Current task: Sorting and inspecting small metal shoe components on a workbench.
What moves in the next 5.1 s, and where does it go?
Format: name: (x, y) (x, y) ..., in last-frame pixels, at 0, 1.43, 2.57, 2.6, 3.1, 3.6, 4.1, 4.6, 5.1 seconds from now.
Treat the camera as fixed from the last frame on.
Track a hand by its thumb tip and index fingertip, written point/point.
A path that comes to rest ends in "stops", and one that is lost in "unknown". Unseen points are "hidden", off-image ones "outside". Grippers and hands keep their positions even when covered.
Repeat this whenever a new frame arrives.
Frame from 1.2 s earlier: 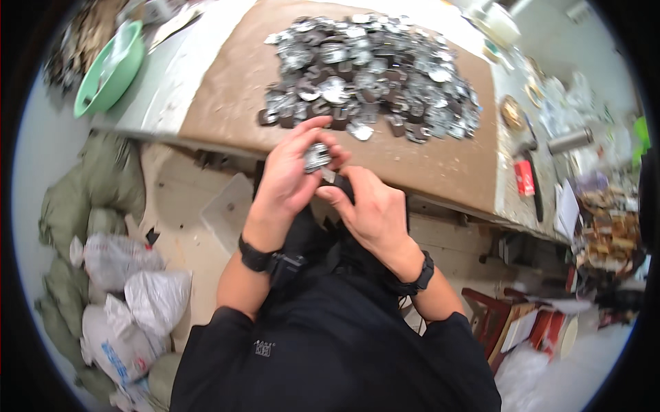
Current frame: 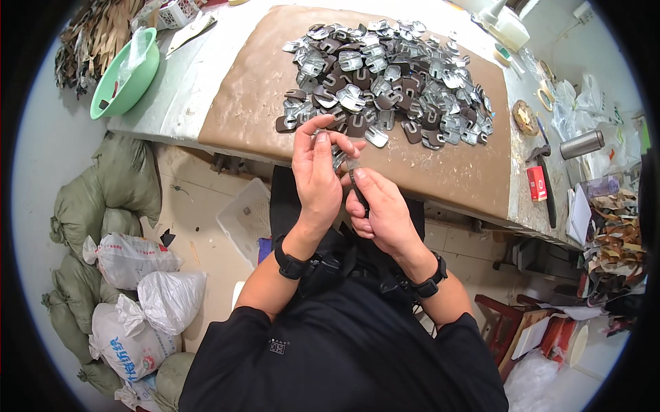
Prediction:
small silver metal clip: (338, 158) (263, 190) (309, 165) (309, 164) (317, 164) (319, 162) (320, 165) (331, 165) (334, 168)
flat black-handled knife: (358, 190) (264, 216) (325, 188) (326, 187) (340, 183) (354, 179) (385, 179) (352, 190) (341, 192)
left hand: (326, 133)/(336, 119) (248, 166)/(257, 151) (290, 136)/(299, 117) (293, 137)/(301, 118) (304, 140)/(314, 125) (310, 140)/(324, 126) (314, 140)/(329, 131) (329, 144)/(337, 129) (330, 141)/(343, 130)
right hand: (363, 170)/(346, 185) (265, 219)/(283, 203) (331, 179)/(326, 196) (332, 178)/(324, 197) (331, 185)/(338, 174) (331, 182)/(336, 170) (352, 174)/(360, 151) (338, 198)/(355, 182) (334, 197)/(347, 188)

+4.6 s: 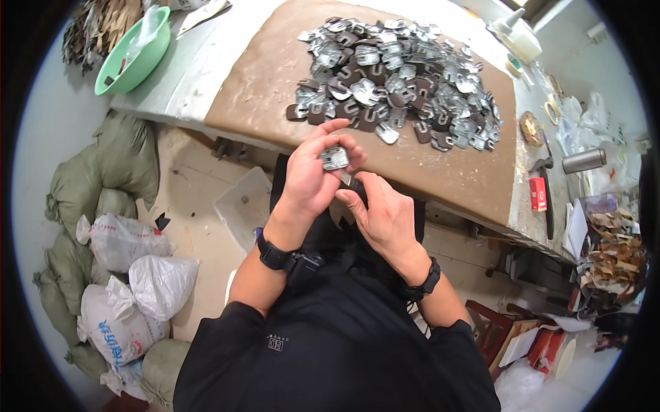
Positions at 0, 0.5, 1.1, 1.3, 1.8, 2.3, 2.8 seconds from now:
small silver metal clip: (334, 159) (337, 161) (320, 154) (323, 159) (215, 185) (278, 154) hidden
flat black-handled knife: (356, 185) (345, 187) (343, 187) (338, 186) (328, 179) (511, 183) (511, 183)
red cigarette pack: (537, 194) (537, 194) (537, 194) (537, 194) (537, 194) (537, 194) (453, 202)
left hand: (333, 137)/(343, 122) (335, 134)/(349, 124) (307, 126)/(315, 107) (310, 132)/(317, 111) (203, 166)/(205, 153) (285, 126)/(296, 115) (466, 194)/(459, 182)
right hand: (340, 192)/(357, 177) (335, 191)/(350, 183) (347, 171)/(330, 187) (346, 169)/(326, 188) (314, 187)/(321, 182) (518, 179)/(527, 177) (476, 234)/(500, 194)

